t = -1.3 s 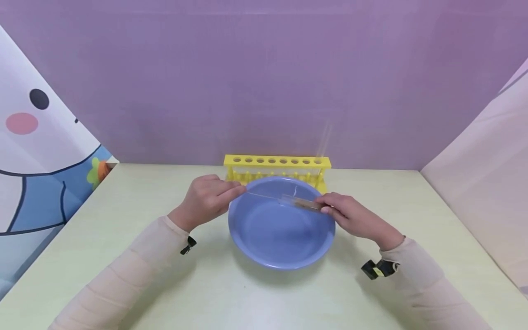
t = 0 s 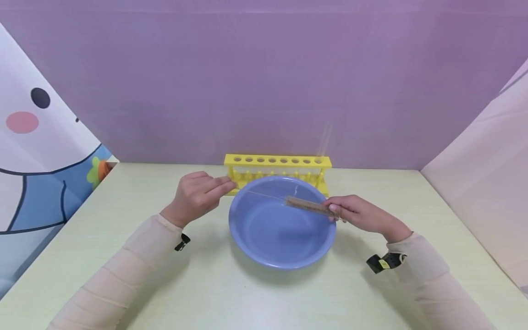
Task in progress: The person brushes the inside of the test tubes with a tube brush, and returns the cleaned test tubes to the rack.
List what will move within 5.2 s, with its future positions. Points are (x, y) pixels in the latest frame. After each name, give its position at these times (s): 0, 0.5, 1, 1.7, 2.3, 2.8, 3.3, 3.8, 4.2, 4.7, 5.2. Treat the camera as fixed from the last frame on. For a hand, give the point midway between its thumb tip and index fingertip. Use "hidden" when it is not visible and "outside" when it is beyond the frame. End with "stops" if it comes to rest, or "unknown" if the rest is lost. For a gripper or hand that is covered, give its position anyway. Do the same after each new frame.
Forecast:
wire tube brush with brown bristles: (279, 199) (276, 195) (272, 192) (264, 189) (258, 186) (248, 182) (247, 182) (249, 183) (250, 183) (250, 183) (255, 185)
clear glass test tube: (330, 211) (332, 210) (331, 209) (328, 208) (327, 207) (324, 207) (322, 206) stops
left hand: (224, 183) (218, 179) (210, 173) (204, 171) (194, 168) (182, 164) (183, 165) (185, 166) (185, 166) (186, 167) (192, 169)
right hand: (325, 213) (332, 213) (335, 213) (337, 214) (341, 214) (345, 217) (341, 215) (340, 213) (337, 212) stops

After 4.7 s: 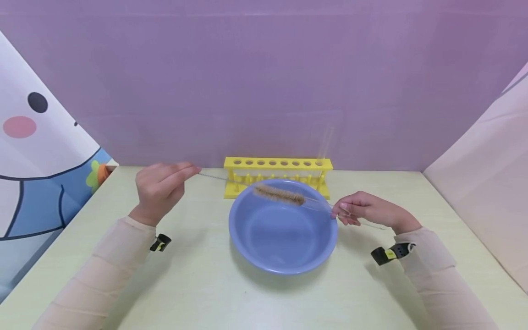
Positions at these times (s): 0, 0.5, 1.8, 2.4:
wire tube brush with brown bristles: (249, 186) (255, 188) (266, 189) (267, 189)
left hand: (184, 170) (190, 172) (210, 180) (213, 182)
right hand: (337, 215) (336, 215) (329, 209) (327, 204)

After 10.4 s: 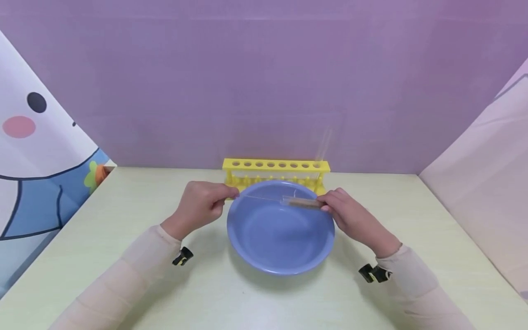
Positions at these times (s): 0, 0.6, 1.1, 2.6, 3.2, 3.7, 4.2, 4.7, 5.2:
wire tube brush with brown bristles: (283, 201) (278, 203) (274, 206) (257, 204) (248, 198) (244, 196) (238, 193) stops
clear glass test tube: (326, 205) (326, 208) (326, 214) (319, 218) (314, 214) (312, 212) (310, 210) (311, 213) (308, 215)
left hand: (227, 195) (221, 195) (215, 196) (192, 191) (181, 185) (177, 181) (170, 178) (173, 179) (169, 182)
right hand: (318, 207) (321, 211) (326, 217) (335, 224) (336, 221) (336, 223) (335, 226) (335, 228) (332, 229)

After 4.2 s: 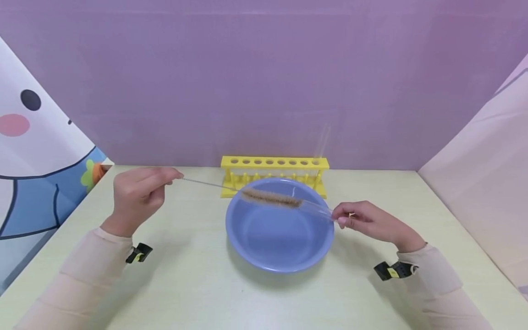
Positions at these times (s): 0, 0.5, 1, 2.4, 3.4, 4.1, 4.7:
wire tube brush with brown bristles: (237, 191) (239, 193) (237, 195) (251, 196) (259, 196) (267, 199) (272, 200)
clear glass test tube: (309, 207) (310, 211) (308, 213) (311, 208) (315, 205) (317, 207) (320, 206)
left hand: (167, 177) (170, 177) (167, 181) (187, 189) (205, 193) (215, 197) (220, 199)
right hand: (335, 224) (334, 225) (331, 227) (322, 217) (322, 214) (319, 213) (319, 211)

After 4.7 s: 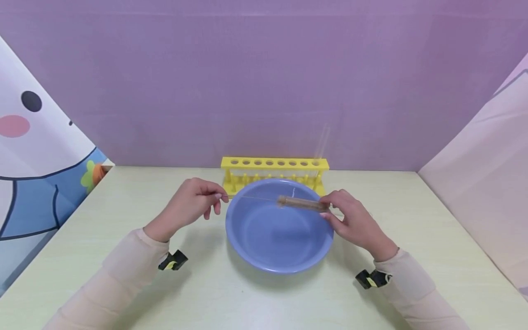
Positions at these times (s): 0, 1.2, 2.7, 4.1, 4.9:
wire tube brush with brown bristles: (272, 200) (283, 202) (301, 205) (302, 203) (293, 203)
left hand: (221, 200) (234, 202) (256, 204) (255, 202) (243, 197)
right hand: (319, 211) (315, 209) (308, 207) stops

